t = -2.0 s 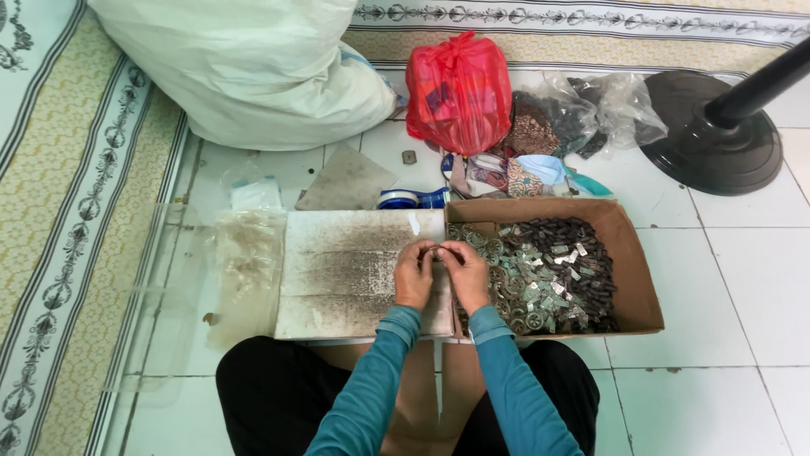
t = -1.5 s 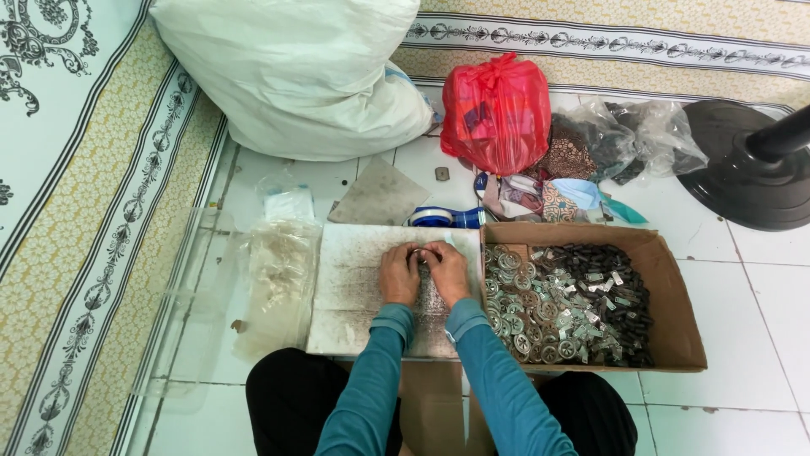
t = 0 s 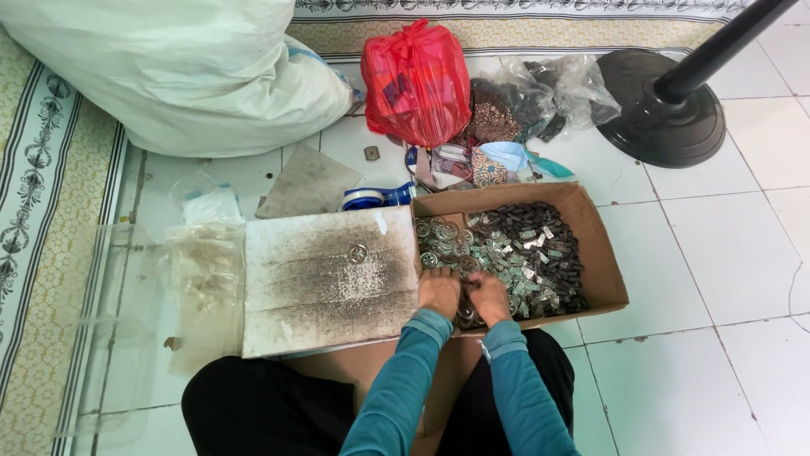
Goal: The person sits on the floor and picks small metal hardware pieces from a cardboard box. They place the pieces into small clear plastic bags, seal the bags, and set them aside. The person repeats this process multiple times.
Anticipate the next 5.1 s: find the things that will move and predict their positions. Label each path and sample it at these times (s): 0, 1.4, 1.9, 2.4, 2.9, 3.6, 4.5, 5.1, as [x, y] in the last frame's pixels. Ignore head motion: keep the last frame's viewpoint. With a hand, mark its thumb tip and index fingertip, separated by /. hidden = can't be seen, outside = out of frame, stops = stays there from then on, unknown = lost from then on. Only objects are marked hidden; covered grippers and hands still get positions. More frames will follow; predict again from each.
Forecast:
round copper-toned metal disc: hidden [455, 267] [366, 263] [366, 262] [357, 266] stops
round silver metal disc: hidden hidden hidden hidden hidden hidden [405, 274] [357, 275]
left hand: [453, 290]/[455, 277] [451, 271]/[455, 263] [357, 268]/[354, 264] [369, 261]/[365, 252] [472, 283]/[475, 278] [465, 278]/[475, 274] [400, 279]/[400, 265] [354, 282]/[352, 269]
right hand: [465, 286]/[466, 279] [460, 270]/[464, 263] [372, 264]/[379, 261] [385, 255]/[393, 252] [489, 270]/[494, 265] [483, 279]/[491, 266] [408, 273]/[409, 263] [362, 277]/[362, 270]

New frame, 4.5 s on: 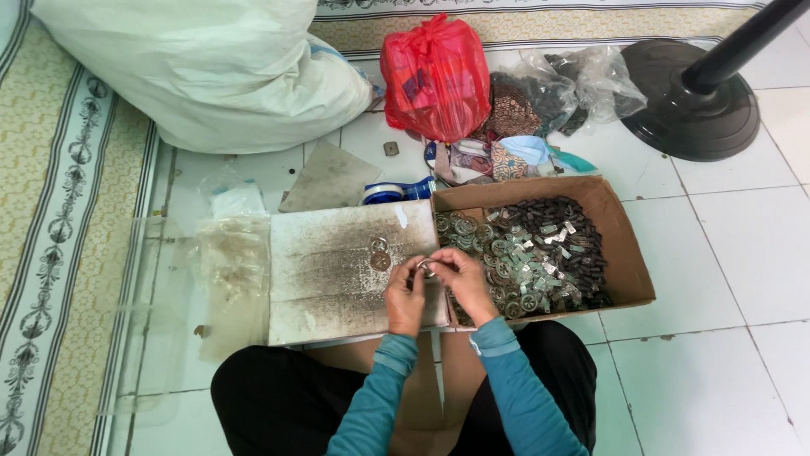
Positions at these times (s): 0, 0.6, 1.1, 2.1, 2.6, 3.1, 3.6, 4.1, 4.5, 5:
round silver metal disc: [427, 267] [380, 268] stops
round shiny metal disc: hidden hidden hidden [498, 267] [420, 269] [381, 276] stops
round bronze-toned metal disc: hidden hidden hidden hidden hidden hidden hidden hidden [483, 267] [411, 280]
left hand: [423, 272]/[423, 258] [377, 274]/[375, 261] [486, 279]/[498, 263] [486, 275]/[492, 259] [415, 278]/[414, 264] [378, 284]/[375, 270] [489, 275]/[499, 265] [489, 286]/[492, 275] [482, 277]/[487, 258] [409, 288]/[414, 274]
right hand: [431, 266]/[431, 256] [385, 270]/[385, 263] [500, 260]/[502, 255] [502, 264]/[508, 260] [420, 270]/[425, 261] [380, 276]/[385, 269] [499, 262]/[502, 261] [500, 275]/[506, 265] [487, 273]/[488, 270] [411, 283]/[414, 276]

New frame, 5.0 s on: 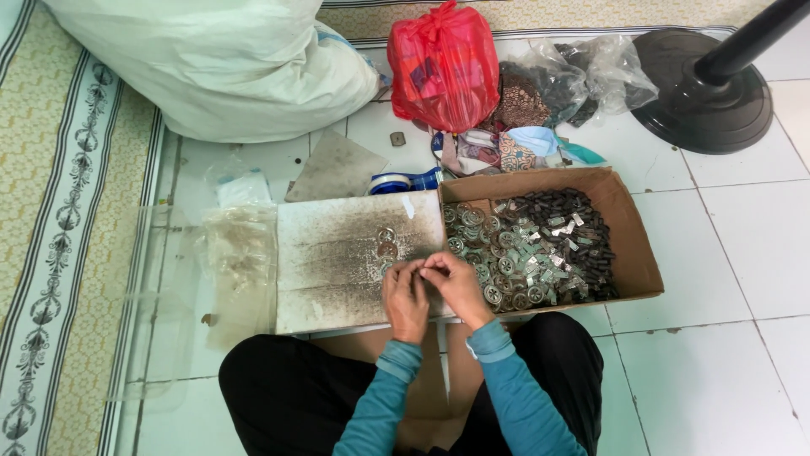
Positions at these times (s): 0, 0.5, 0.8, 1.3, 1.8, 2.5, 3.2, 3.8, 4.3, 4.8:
round bronze-toned metal disc: [419, 270] [399, 275] [388, 279] stops
round silver metal disc: hidden hidden hidden hidden [443, 243] [404, 231] stops
round silver metal disc: hidden hidden hidden hidden hidden hidden hidden [461, 249] [402, 249] [399, 252]
left hand: [417, 277]/[423, 264] [393, 281]/[391, 260] [466, 270]/[477, 256] [469, 274]/[473, 257] [433, 248]/[437, 234] [406, 241]/[409, 232] [464, 274]/[466, 269] [452, 256]/[457, 241] [395, 257]/[396, 244] [465, 267]/[474, 252]
right hand: [420, 273]/[423, 266] [407, 275]/[407, 266] [473, 261]/[473, 256] [474, 271]/[474, 262] [448, 239]/[448, 233] [416, 228]/[417, 223] [474, 273]/[476, 267] [464, 255]/[465, 248] [404, 250]/[402, 241] [476, 251]/[478, 247]

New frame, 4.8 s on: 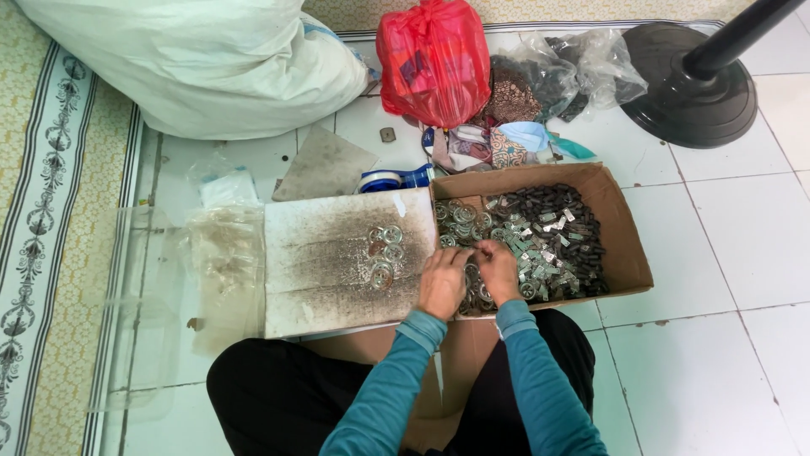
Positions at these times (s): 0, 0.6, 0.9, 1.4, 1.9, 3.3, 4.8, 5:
round silver metal disc: hidden [465, 254] [432, 253] [398, 260] [400, 269] stops
round silver metal disc: hidden hidden hidden hidden hidden [465, 271] [406, 283] [406, 283]
left hand: [461, 267]/[470, 252] [460, 265]/[460, 248] [435, 264]/[435, 247] [394, 267]/[396, 255] [461, 284]/[464, 277] [459, 288]/[467, 261] [464, 284]/[466, 274] [464, 284]/[467, 272]
right hand: [471, 251]/[473, 246] [473, 257]/[472, 252] [440, 256]/[439, 248] [405, 261]/[407, 253] [475, 280]/[469, 267] [471, 276]/[472, 272] [482, 276]/[471, 266] [475, 271]/[469, 267]

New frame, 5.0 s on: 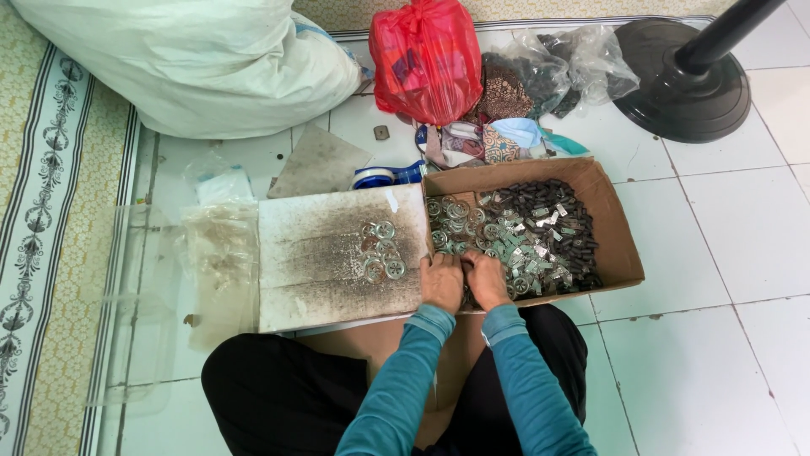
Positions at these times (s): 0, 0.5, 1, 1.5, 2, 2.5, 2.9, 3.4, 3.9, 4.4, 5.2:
round metal disc: hidden [457, 253] [382, 255] hidden hidden hidden hidden hidden hidden hidden hidden
small clear plastic bag: hidden hidden hidden hidden [204, 275] [204, 275] [204, 274] [215, 288] [241, 253] [252, 271] [280, 287]
left hand: [454, 275]/[457, 263] [447, 259]/[450, 242] [379, 265]/[373, 251] [269, 278]/[271, 265] [203, 319]/[184, 313] [205, 314]/[193, 315] [186, 306]/[187, 317] [218, 293]/[221, 302] [191, 285]/[202, 302] [203, 283]/[186, 290] [254, 274]/[257, 278]
right hand: [464, 263]/[459, 259] [464, 255]/[464, 253] [388, 246]/[387, 244] [296, 261]/[294, 257] [214, 311]/[200, 300] [238, 307]/[234, 301] [220, 311]/[207, 300] [222, 309]/[204, 297] [234, 272]/[238, 268] [279, 261]/[272, 259] [302, 274]/[302, 256]

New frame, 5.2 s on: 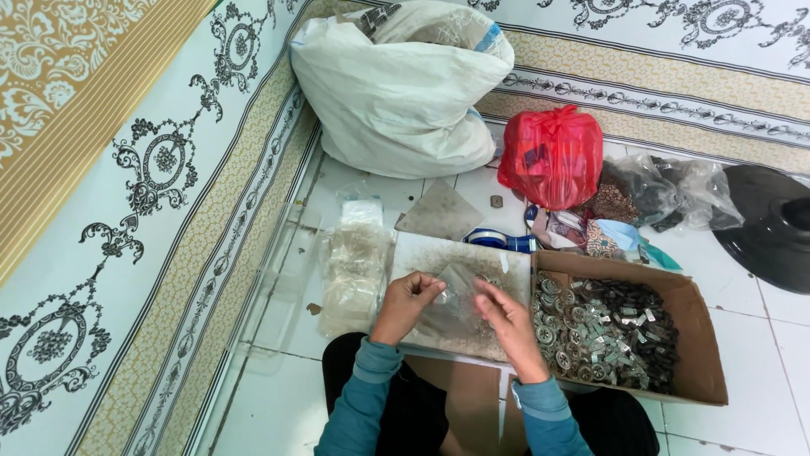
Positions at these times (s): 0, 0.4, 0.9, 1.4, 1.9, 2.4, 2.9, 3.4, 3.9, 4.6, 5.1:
round bronze-toned metal disc: hidden hidden hidden hidden hidden hidden hidden hidden hidden [483, 321] [492, 290]
round silver metal disc: [497, 323] [497, 323] [497, 323] [497, 323] [497, 323] [497, 323] [497, 323] [499, 322] [504, 289] hidden hidden
round metal disc: hidden hidden hidden [503, 318] [515, 309] [512, 280] [494, 275] hidden hidden hidden hidden
small clear plastic bag: [453, 301] [459, 305] [478, 304] [484, 302] [497, 301] [496, 301] [488, 297] [483, 293] [482, 301] [470, 289] [467, 303]
left hand: [443, 286]/[441, 289] [461, 286]/[441, 272] [460, 290]/[467, 265] [474, 281]/[474, 278] [486, 282]/[489, 302] [476, 275]/[492, 273] [476, 285]/[490, 268] [463, 287]/[479, 269] [463, 303]/[474, 280] [460, 292]/[471, 266] [454, 304]/[462, 281]
right hand: [484, 297]/[478, 283] [485, 300]/[481, 298] [489, 292]/[485, 293] [494, 316]/[504, 304] [507, 308]/[509, 302] [529, 284]/[532, 276] [506, 277]/[505, 271] [496, 322]/[504, 313] [517, 297]/[518, 291] [478, 326]/[488, 314] [503, 295]/[511, 280]

